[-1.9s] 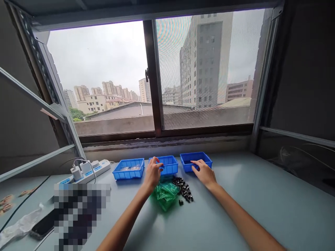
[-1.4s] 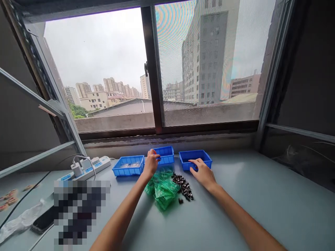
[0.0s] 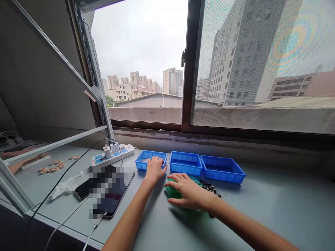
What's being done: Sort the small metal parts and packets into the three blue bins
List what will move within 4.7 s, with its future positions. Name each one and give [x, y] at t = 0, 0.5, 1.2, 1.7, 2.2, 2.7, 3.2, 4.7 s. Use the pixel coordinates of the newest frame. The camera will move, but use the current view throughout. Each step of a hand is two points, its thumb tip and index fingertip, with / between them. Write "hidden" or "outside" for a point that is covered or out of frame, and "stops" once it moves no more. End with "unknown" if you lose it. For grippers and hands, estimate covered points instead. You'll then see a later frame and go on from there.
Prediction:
blue plastic bin: [151, 160] [153, 154] [166, 188] [164, 182] [172, 167] [172, 158] [150, 157] [153, 157]
bunch of clear packets: [146, 160] hidden hidden [156, 202] [155, 193] [160, 196] stops
left hand: [165, 166]/[164, 166] [165, 153]/[165, 159] [176, 207]/[166, 183] [161, 210]/[157, 189] [159, 198]/[154, 191] [179, 172]/[184, 168] [153, 160]/[159, 161] [167, 166]/[171, 156]
right hand: [169, 204]/[163, 191] [178, 168]/[174, 160] [169, 198]/[166, 171] [169, 208]/[162, 173] [177, 183]/[173, 158] [190, 152]/[184, 147] [210, 167]/[211, 173] [211, 183]/[203, 170]

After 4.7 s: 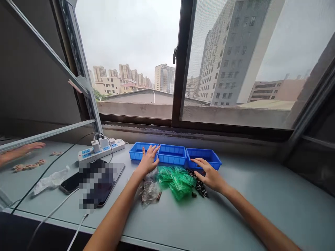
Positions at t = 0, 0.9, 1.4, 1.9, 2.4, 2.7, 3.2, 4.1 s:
small dark metal part: hidden hidden hidden hidden hidden hidden [198, 173] [180, 190]
left hand: [157, 159]/[161, 150] [178, 159]/[181, 158] [175, 160]/[179, 159] [175, 160]/[179, 159] [196, 173]/[191, 174] [200, 180]/[196, 182] [179, 177]/[181, 183] [177, 191]/[180, 187]
right hand: [195, 171]/[189, 161] [199, 175]/[194, 173] [201, 168]/[197, 160] [200, 170]/[195, 157] [197, 173]/[193, 175] [198, 172]/[194, 173] [198, 172]/[196, 175] [182, 189]/[178, 191]

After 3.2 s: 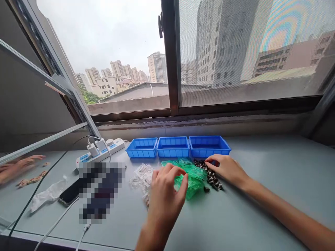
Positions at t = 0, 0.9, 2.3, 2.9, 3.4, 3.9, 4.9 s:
small dark metal part: [206, 163] [186, 190] [205, 139] hidden hidden hidden hidden
small dark metal part: hidden hidden hidden hidden hidden [203, 165] [185, 186]
left hand: [184, 174]/[186, 180] [182, 191]/[186, 186] unknown
right hand: [206, 162]/[204, 166] [188, 189]/[184, 191] [209, 147]/[205, 140] [209, 157]/[202, 145] [205, 166]/[200, 164] [205, 166]/[202, 168] [184, 188]/[183, 182]

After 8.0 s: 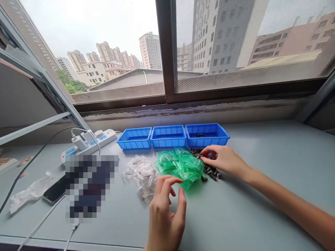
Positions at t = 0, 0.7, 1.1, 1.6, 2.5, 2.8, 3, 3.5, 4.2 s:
small dark metal part: hidden [199, 155] [195, 151] [187, 179] [185, 185] [187, 187] [187, 186] [185, 183] [192, 160]
left hand: [178, 189]/[184, 186] [179, 189]/[185, 186] [180, 187]/[184, 185] [179, 186]/[182, 177] [181, 188]/[181, 184] [183, 191]/[184, 189] [184, 190]/[186, 187] [181, 188]/[184, 182] [177, 187]/[182, 183]
right hand: [203, 157]/[200, 158] [203, 158]/[198, 156] [199, 150]/[194, 153] [186, 182]/[184, 178] [184, 187]/[179, 187] [185, 187]/[181, 187] [187, 187]/[183, 187] [185, 184]/[182, 184] [190, 160]/[187, 161]

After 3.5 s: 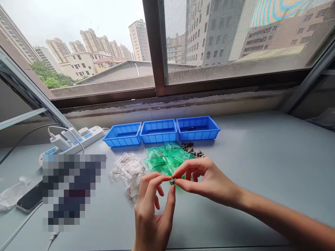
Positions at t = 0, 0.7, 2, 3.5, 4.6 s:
small dark metal part: [173, 181] [180, 157] hidden hidden hidden
left hand: [168, 187]/[171, 180] [164, 187]/[170, 182] [174, 194]/[186, 189] [173, 195]/[187, 194] [174, 195]/[187, 194]
right hand: [173, 183]/[170, 182] [178, 157]/[176, 158] [190, 158]/[183, 156] [185, 160]/[181, 158] [176, 172]/[169, 175]

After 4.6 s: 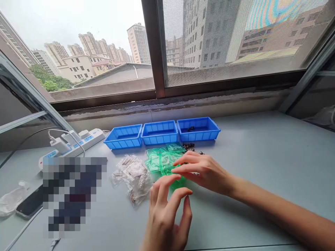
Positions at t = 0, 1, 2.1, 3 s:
green plastic packet: [170, 166] [172, 136] hidden hidden
left hand: [178, 197]/[190, 194] [176, 195]/[186, 183] [179, 195]/[189, 190] [177, 196]/[187, 188]
right hand: [179, 173]/[171, 176] [181, 162]/[172, 148] [180, 165]/[169, 159] [178, 172]/[172, 161]

